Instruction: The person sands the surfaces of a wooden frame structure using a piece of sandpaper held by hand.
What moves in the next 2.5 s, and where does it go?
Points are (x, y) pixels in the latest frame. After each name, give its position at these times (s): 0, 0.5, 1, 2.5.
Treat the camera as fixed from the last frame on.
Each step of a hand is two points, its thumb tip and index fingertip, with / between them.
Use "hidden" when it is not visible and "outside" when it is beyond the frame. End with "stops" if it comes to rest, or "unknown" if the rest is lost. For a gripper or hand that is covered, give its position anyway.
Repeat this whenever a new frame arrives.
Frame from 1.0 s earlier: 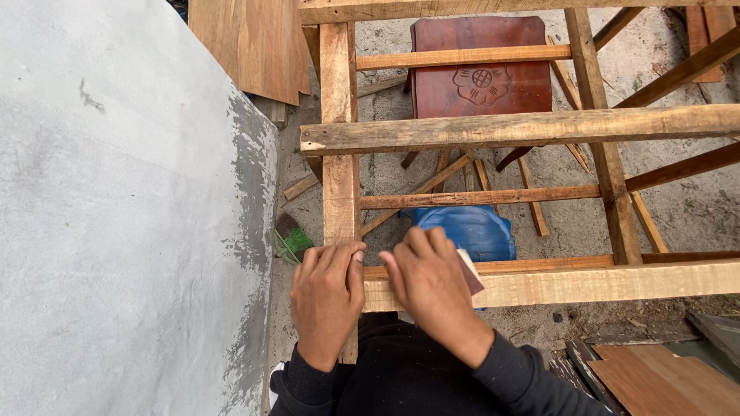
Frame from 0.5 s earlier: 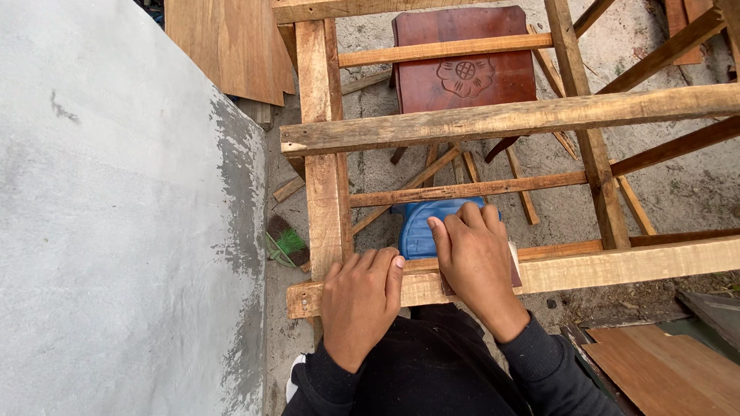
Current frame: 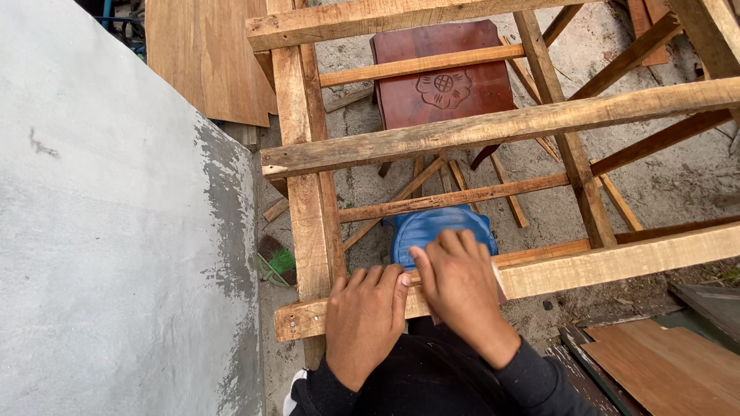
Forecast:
folded reddish-brown sandpaper: (497, 283) (518, 280) (544, 276) (534, 281)
left hand: (405, 276)/(397, 278) (411, 275)/(398, 293) (414, 278)/(407, 280) (435, 267)/(429, 259)
right hand: (414, 253)/(429, 262) (435, 242)/(449, 256) (457, 226)/(469, 242) (452, 243)/(453, 239)

